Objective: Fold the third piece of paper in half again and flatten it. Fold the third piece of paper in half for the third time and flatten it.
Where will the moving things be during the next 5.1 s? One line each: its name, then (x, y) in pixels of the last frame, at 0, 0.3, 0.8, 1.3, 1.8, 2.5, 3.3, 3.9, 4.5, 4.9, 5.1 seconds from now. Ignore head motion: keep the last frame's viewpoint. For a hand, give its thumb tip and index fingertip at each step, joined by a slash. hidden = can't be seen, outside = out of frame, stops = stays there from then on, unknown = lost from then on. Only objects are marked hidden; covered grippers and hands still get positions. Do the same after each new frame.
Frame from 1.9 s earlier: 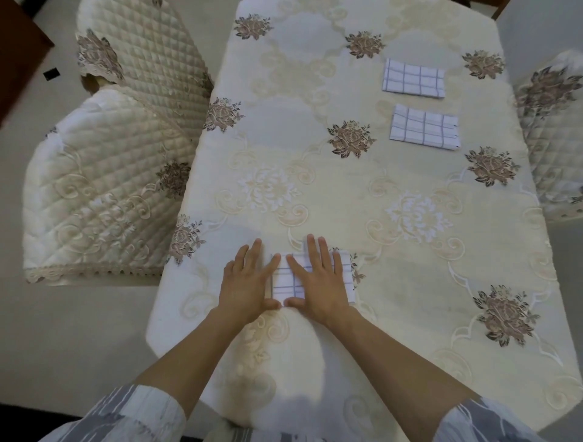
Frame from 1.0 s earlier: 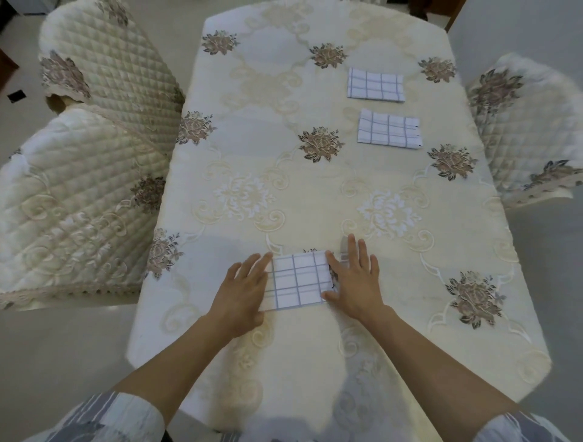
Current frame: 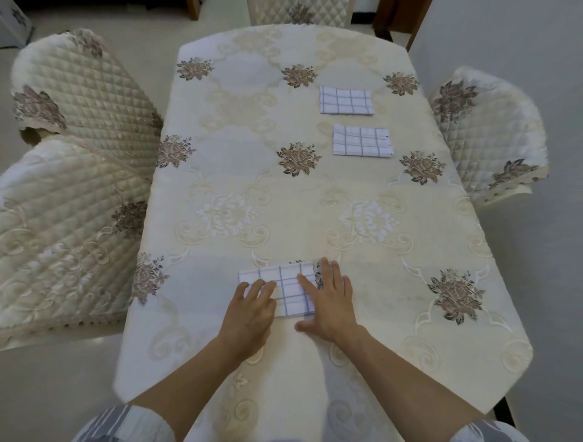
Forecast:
folded white checked paper: (278, 292) (278, 290) (280, 282) (293, 280) (354, 303) (444, 315) (450, 256) (445, 222) (392, 178) (365, 177) (385, 201)
left hand: (258, 325)/(261, 315) (261, 313)/(263, 313) (265, 301)/(265, 300) (276, 302)/(275, 286) (314, 304)/(317, 306) (456, 331)/(455, 335) (458, 273)/(442, 236) (493, 248)/(455, 224) (426, 251)/(395, 250) (416, 223)/(391, 229) (411, 220)/(388, 228)
right hand: (294, 323)/(302, 271) (296, 318)/(301, 271) (304, 316)/(299, 297) (310, 294)/(308, 298) (395, 329)/(385, 320) (527, 327)/(534, 329) (516, 257)/(523, 261) (510, 207)/(519, 210) (441, 163)/(446, 164) (407, 177)/(410, 166) (414, 180)/(410, 168)

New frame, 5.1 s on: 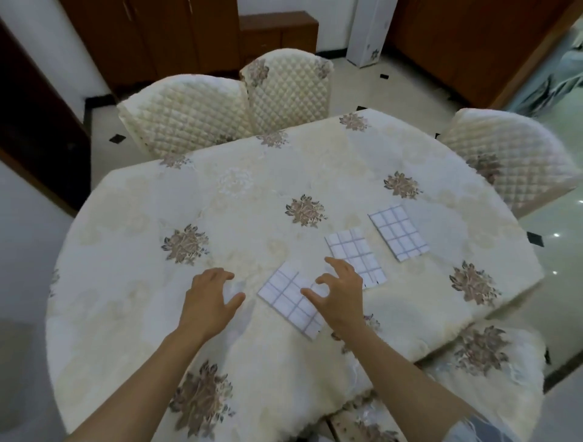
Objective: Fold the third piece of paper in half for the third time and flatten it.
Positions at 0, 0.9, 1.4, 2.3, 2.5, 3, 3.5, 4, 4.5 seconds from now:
folded white checked paper: (295, 299) (295, 299) (295, 299) (300, 297) (300, 290) (300, 272) stops
left hand: (242, 293)/(231, 276) (280, 318)/(268, 303) (306, 351)/(273, 335) (324, 333)/(283, 311) (318, 326)/(281, 301) (303, 307)/(277, 276) (303, 301)/(279, 278) (342, 301)/(316, 280) (356, 297)/(342, 290)
right hand: (301, 296)/(317, 290) (356, 319)/(366, 295) (360, 327)/(361, 291) (337, 317)/(332, 289) (336, 311)/(331, 286) (330, 295)/(329, 276) (329, 290)/(329, 271) (368, 289)/(370, 258) (384, 282)/(385, 266)

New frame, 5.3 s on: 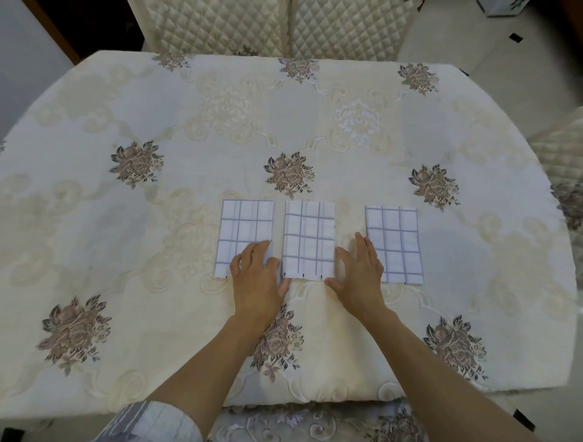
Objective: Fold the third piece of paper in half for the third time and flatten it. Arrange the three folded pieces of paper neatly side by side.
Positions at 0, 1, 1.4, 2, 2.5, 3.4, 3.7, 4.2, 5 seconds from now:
folded white checked paper: (394, 244) (394, 244) (394, 244) (383, 242) (374, 241) stops
left hand: (285, 280)/(275, 270) (348, 289)/(331, 263) (377, 286)/(361, 261) (364, 283)/(353, 265) (356, 281)/(346, 269) (353, 281)/(344, 272) (348, 284)/(338, 262) (280, 292)/(268, 271) (288, 284)/(276, 274)
right hand: (327, 277)/(337, 252) (384, 291)/(409, 254) (411, 288)/(430, 258) (405, 279)/(412, 252) (395, 278)/(401, 247) (396, 279)/(402, 254) (390, 279)/(403, 250) (328, 289)/(343, 255) (329, 285)/(344, 264)

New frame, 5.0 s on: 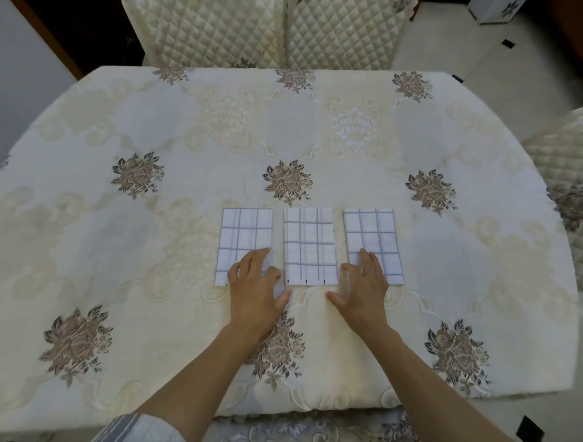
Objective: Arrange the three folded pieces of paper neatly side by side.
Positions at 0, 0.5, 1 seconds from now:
left hand: (288, 291)/(276, 281) (235, 297)/(211, 267) (230, 294)/(215, 276)
right hand: (329, 292)/(343, 270) (269, 297)/(286, 260) (267, 288)/(278, 268)

